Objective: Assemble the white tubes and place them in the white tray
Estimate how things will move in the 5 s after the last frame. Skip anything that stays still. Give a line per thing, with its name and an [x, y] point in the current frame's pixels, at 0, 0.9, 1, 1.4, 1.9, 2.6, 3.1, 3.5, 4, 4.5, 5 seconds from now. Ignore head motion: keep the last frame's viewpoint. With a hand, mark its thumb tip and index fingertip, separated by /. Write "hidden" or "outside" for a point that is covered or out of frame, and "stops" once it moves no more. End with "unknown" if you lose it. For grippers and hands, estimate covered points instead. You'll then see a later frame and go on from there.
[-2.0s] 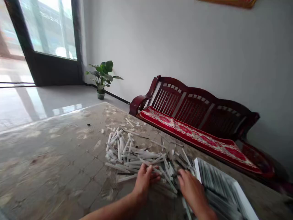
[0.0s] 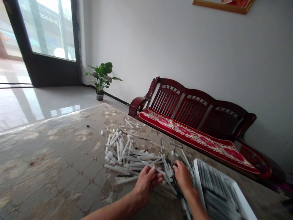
white pen tube: [152, 167] [155, 169] [155, 169] [155, 170] [157, 172] [157, 172] [158, 174] [160, 175] [153, 166] [158, 165] [163, 165]
small black pen tip: [174, 164] [168, 176] [168, 176] [167, 177] hidden hidden hidden hidden hidden hidden hidden
left hand: [157, 165]/[154, 168] [158, 167]/[154, 169] [158, 168]/[154, 168] [158, 169]/[154, 170] [160, 171]/[156, 172] [159, 170]/[155, 171] [161, 172]/[157, 173] [160, 173]/[158, 174] [157, 166]/[157, 171] [160, 170]/[161, 173] [159, 172]/[161, 172]
right hand: [175, 166]/[173, 165] [169, 175]/[169, 174] [169, 175]/[168, 174] [170, 178]/[165, 173] [168, 176]/[164, 173] [166, 180]/[163, 182] [168, 179]/[165, 191] [165, 181]/[164, 195] [171, 160]/[170, 161] [167, 147]/[169, 144] [171, 157]/[170, 157]

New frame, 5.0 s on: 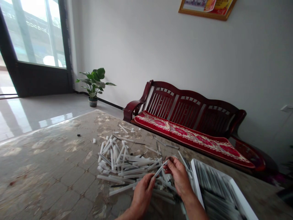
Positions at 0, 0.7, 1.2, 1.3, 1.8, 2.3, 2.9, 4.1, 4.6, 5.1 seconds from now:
white pen tube: [159, 170] [159, 175] [163, 178] [164, 177] [190, 177] [213, 171] hidden hidden hidden hidden
white pen tube: hidden hidden hidden hidden hidden hidden hidden [155, 181] [154, 172] [151, 172]
small white pen cap: [168, 161] [165, 168] [171, 174] [170, 173] [203, 173] hidden hidden hidden hidden hidden
left hand: [155, 177]/[158, 177] [156, 180]/[160, 180] [155, 183]/[159, 181] [156, 183]/[161, 182] [156, 184]/[158, 177] [160, 188]/[163, 189] [162, 199]/[160, 212] [156, 177]/[161, 188] [158, 176]/[158, 181] [157, 175]/[156, 179]
right hand: [167, 160]/[166, 160] [163, 165]/[164, 167] [167, 174]/[166, 174] [167, 176]/[165, 173] [197, 174]/[194, 173] [211, 170]/[212, 175] [185, 163]/[182, 162] [164, 174]/[158, 173] [171, 165]/[166, 164] [170, 166]/[170, 167]

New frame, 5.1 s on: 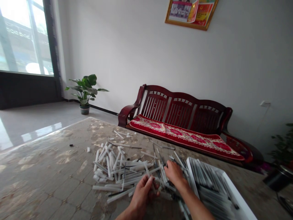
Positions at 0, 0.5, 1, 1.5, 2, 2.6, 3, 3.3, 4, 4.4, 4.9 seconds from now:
left hand: [154, 176]/[154, 181] [155, 177]/[156, 181] [153, 175]/[151, 178] [151, 174]/[148, 177] [152, 175]/[149, 178] [157, 182]/[155, 185] [155, 177]/[152, 176] [155, 176]/[152, 177] [150, 175]/[149, 175] [150, 176]/[149, 174] [153, 177]/[149, 176]
right hand: [167, 167]/[167, 167] [172, 170]/[169, 165] [173, 168]/[168, 165] [175, 194]/[172, 196] [171, 194]/[166, 195] [162, 175]/[157, 164] [181, 175]/[175, 170] [176, 176]/[172, 175] [164, 173]/[164, 173] [161, 176]/[162, 175] [161, 178]/[160, 179]

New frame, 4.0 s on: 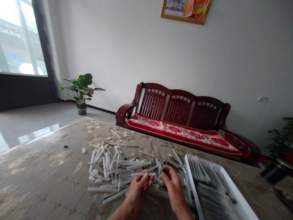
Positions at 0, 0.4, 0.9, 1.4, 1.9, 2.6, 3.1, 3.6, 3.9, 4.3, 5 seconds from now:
white pen tube: [143, 175] [144, 175] [144, 176] [145, 177] [146, 177] [148, 179] [147, 179] stops
left hand: [148, 174]/[146, 173] [148, 175]/[146, 173] [150, 175]/[146, 175] [152, 179]/[149, 177] [152, 177]/[150, 178] [155, 180]/[152, 181] [154, 179]/[151, 180] [152, 177]/[150, 178] [153, 178]/[151, 179] stops
right hand: [161, 172]/[161, 171] [158, 175]/[159, 174] [158, 176]/[157, 177] [160, 176]/[158, 184] [158, 176]/[157, 187] [160, 176]/[160, 187] [161, 176]/[159, 187] [157, 178]/[156, 186] [159, 176]/[156, 188] [158, 176]/[157, 190] [158, 176]/[156, 194]

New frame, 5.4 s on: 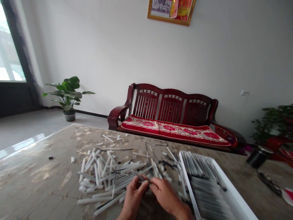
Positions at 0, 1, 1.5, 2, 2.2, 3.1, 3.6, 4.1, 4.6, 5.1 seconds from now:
white pen tube: [143, 178] [202, 168] [197, 163] [197, 163] [197, 163] hidden hidden hidden hidden hidden
left hand: [149, 180]/[147, 181] [149, 179]/[149, 184] [151, 180]/[149, 185] [151, 181]/[150, 185] [151, 181]/[149, 186] [153, 195]/[155, 202] [147, 177]/[149, 181] [147, 177]/[145, 178] [142, 173]/[140, 175] [141, 173]/[139, 174]
right hand: [150, 184]/[149, 192] [205, 171]/[205, 177] [198, 166]/[200, 167] [200, 167]/[199, 168] [201, 171]/[201, 173] [164, 179]/[163, 179] [162, 176]/[161, 180] [171, 182]/[167, 179] stops

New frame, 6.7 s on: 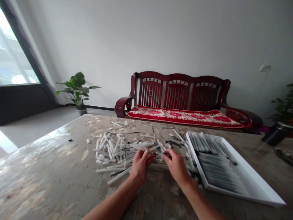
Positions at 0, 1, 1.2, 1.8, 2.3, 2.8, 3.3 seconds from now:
left hand: [151, 150]/[148, 151] [149, 151]/[148, 152] [150, 152]/[149, 152] [151, 152]/[149, 151] [152, 152]/[150, 151] [154, 152]/[151, 152] [155, 154]/[152, 154]
right hand: [163, 155]/[161, 155] [178, 151]/[172, 150] [179, 152]/[173, 152] [159, 151]/[161, 150] [159, 151]/[163, 152] [161, 154]/[158, 153] [161, 155]/[158, 148]

